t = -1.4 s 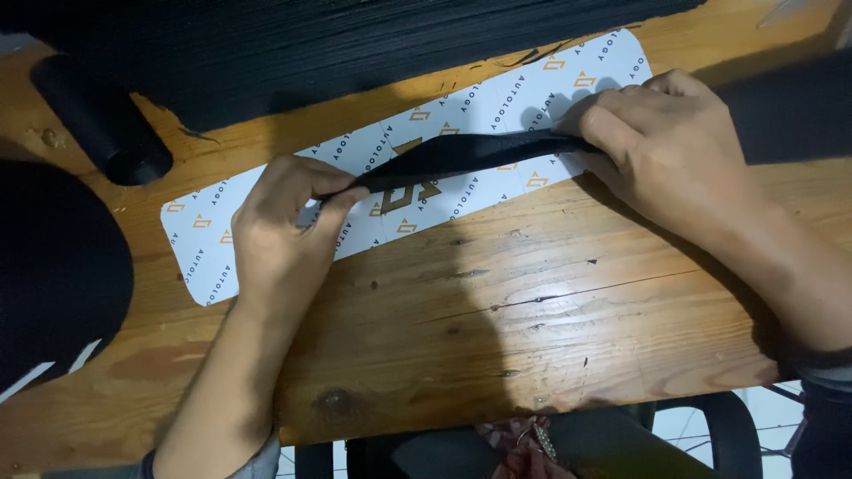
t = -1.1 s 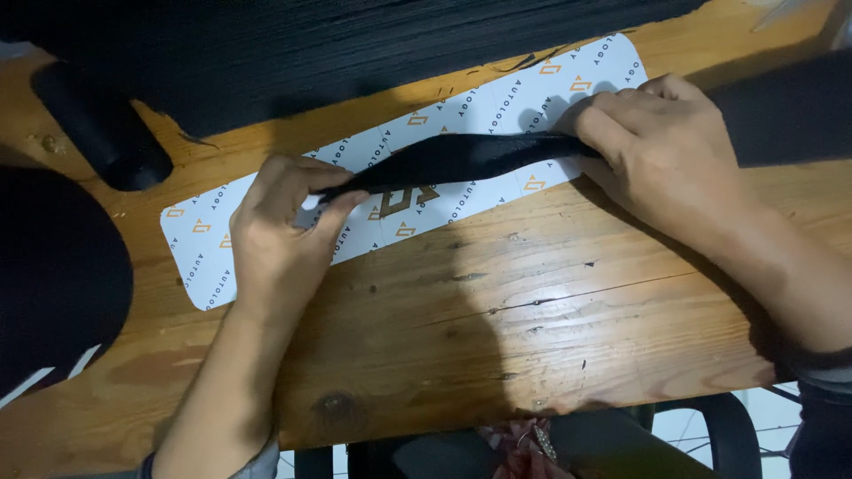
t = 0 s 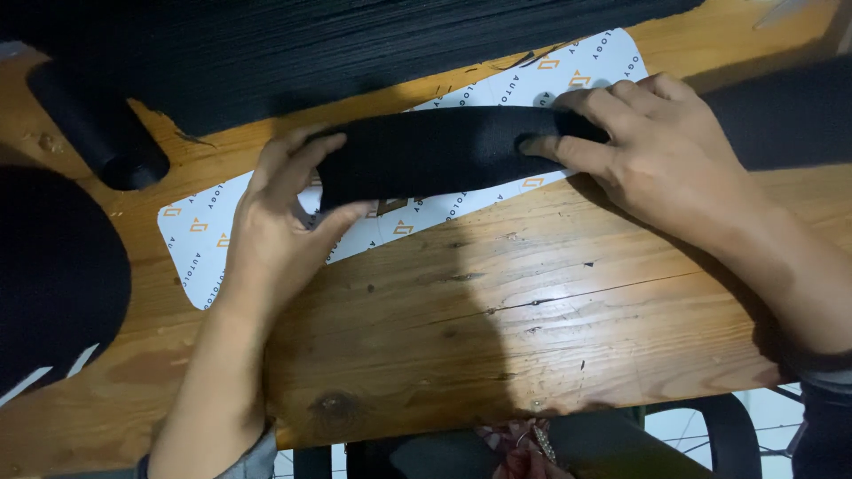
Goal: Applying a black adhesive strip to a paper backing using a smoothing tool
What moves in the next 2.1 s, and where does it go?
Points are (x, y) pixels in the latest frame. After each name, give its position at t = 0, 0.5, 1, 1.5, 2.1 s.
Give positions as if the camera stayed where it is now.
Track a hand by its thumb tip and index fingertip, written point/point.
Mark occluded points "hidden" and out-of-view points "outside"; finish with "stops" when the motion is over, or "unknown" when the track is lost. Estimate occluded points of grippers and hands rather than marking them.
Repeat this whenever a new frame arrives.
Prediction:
black fabric strip: (463, 149) (457, 163) (458, 167) (459, 170) (457, 162)
left hand: (368, 206)/(340, 139) (322, 171)/(315, 148) (328, 185)/(322, 178) (336, 199)/(331, 200) (363, 269)/(353, 193)

